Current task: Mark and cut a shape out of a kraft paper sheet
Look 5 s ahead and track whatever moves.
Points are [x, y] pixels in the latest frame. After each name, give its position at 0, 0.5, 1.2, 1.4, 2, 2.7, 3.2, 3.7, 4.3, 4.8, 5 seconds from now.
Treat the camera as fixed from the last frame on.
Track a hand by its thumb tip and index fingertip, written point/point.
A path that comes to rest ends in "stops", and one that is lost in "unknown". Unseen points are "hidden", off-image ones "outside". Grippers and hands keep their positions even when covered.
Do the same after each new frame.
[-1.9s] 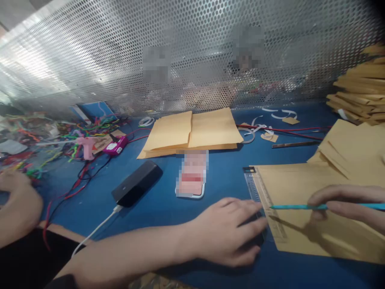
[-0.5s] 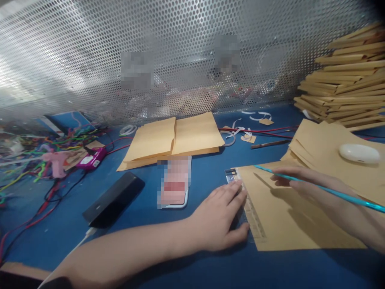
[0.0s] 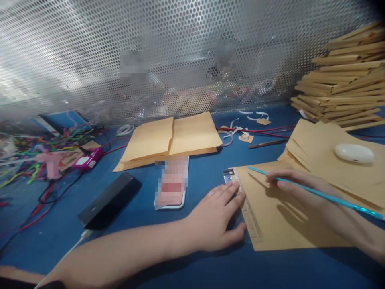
turquoise pencil: [313, 191] [317, 191] [331, 207] [345, 209] [333, 214] [332, 217] [334, 217] [344, 218] [349, 201] [320, 184] [301, 185]
clear plastic ruler: [242, 203] [241, 204] [247, 210] [247, 213] [247, 214] [248, 216] [248, 215] [248, 215] [248, 214] [247, 201] [247, 199]
left hand: [246, 230]/[246, 193] [243, 228]/[241, 187] [249, 249]/[248, 196] [255, 256]/[248, 197] [256, 257]/[250, 198] [258, 260]/[250, 198] [257, 259]/[251, 198] [258, 261]/[250, 200] [257, 258]/[249, 198] [261, 231]/[249, 185] [257, 227]/[248, 186]
right hand: [272, 182]/[268, 180] [276, 176]/[273, 180] [274, 196]/[267, 192] [270, 200]/[281, 203] [269, 204]/[272, 207] [271, 205]/[271, 207] [271, 206]/[271, 208] [276, 215]/[277, 216] [279, 205]/[285, 203] [284, 169]/[269, 173] [275, 175]/[267, 170]

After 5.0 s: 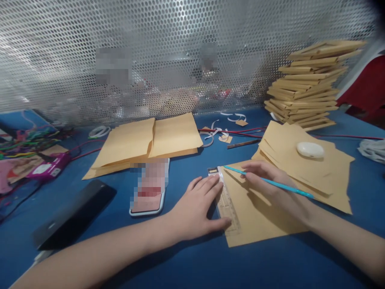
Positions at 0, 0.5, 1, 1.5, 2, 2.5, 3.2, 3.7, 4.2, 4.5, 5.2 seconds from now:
turquoise pencil: [267, 181] [261, 181] [259, 184] [258, 185] [259, 185] [280, 186] [290, 180] [289, 195] stops
clear plastic ruler: [223, 198] [223, 200] [224, 200] [223, 199] [223, 200] [223, 198] [226, 207] [230, 221] stops
left hand: [232, 224]/[225, 185] [232, 224]/[225, 183] [231, 224]/[225, 184] [232, 224]/[226, 185] [232, 224]/[225, 184] [232, 223]/[225, 184] [234, 240]/[227, 194] [238, 260]/[232, 206] stops
right hand: [246, 173]/[241, 169] [240, 176]/[237, 177] [241, 179]/[236, 180] [241, 181]/[237, 180] [240, 180]/[236, 179] [251, 186]/[250, 187] [253, 182]/[255, 180] [247, 195]/[255, 196] stops

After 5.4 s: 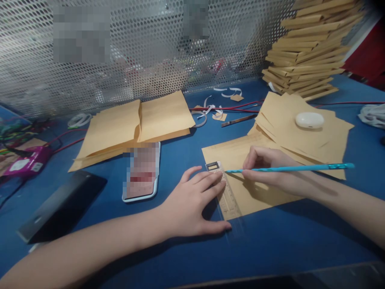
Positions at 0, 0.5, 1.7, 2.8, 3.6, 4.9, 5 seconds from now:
turquoise pencil: [287, 169] [287, 169] [299, 174] [276, 144] [288, 149] [290, 211] [283, 189]
clear plastic ruler: [226, 199] [226, 199] [226, 199] [222, 210] [232, 197] [238, 174] [230, 168]
kraft paper sheet: [253, 176] [253, 176] [253, 176] [253, 176] [252, 183] [265, 216] [263, 206]
left hand: [233, 231]/[230, 185] [233, 231]/[229, 185] [231, 229]/[229, 185] [194, 205]/[220, 187] [202, 188]/[208, 184] [226, 201]/[238, 181] [233, 206]/[244, 190]
right hand: [242, 173]/[251, 172] [241, 172]/[251, 172] [249, 185]/[260, 184] [250, 139]/[244, 134] [265, 146]/[257, 145] [250, 184]/[241, 192] [250, 174]/[239, 181]

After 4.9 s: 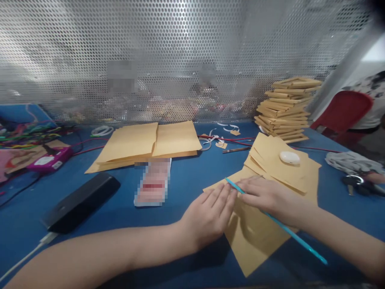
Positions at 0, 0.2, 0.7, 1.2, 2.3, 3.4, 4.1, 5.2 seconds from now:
turquoise pencil: [274, 219] [269, 204] [259, 202] hidden [239, 164] [239, 168] [234, 163] [239, 164]
clear plastic ruler: [236, 188] [230, 185] [226, 184] [225, 186] [219, 189] stops
kraft paper sheet: [256, 222] [255, 216] [251, 209] [242, 207] stops
left hand: [227, 210]/[236, 194] [232, 215]/[240, 203] [232, 232]/[232, 200] [230, 232]/[231, 202] [230, 231]/[229, 204] stops
right hand: [245, 196]/[238, 204] [245, 190]/[236, 197] [241, 195]/[230, 197] unknown

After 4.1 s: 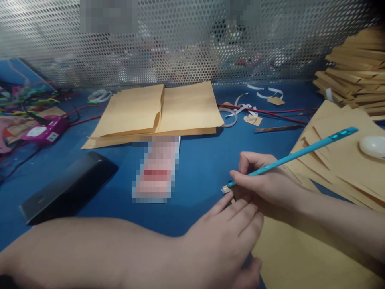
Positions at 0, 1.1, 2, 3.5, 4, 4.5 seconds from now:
turquoise pencil: [289, 158] [301, 161] [294, 154] [299, 147] [296, 145] [296, 143]
right hand: [230, 173]/[250, 178] [230, 169]/[244, 171] [237, 180]/[251, 177] [240, 168]/[256, 171] [237, 168]/[255, 170] [237, 168]/[254, 170]

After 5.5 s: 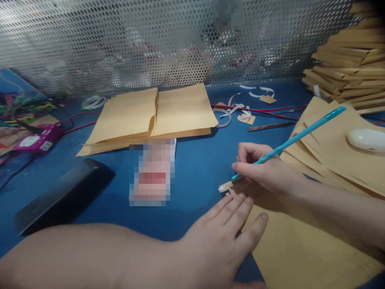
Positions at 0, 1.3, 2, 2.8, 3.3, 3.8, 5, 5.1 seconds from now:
turquoise pencil: [288, 144] [290, 144] [288, 145] [291, 143] [293, 139] [292, 138] outside [364, 201]
clear plastic ruler: hidden [244, 187] [243, 186] [243, 187] [244, 187] hidden [276, 229] [277, 230]
right hand: [233, 168]/[248, 167] [233, 167]/[248, 169] [235, 171]/[249, 171] [234, 168]/[251, 170] [237, 165]/[253, 168] [237, 165]/[253, 168] [262, 206]/[289, 216] [262, 209]/[286, 219]

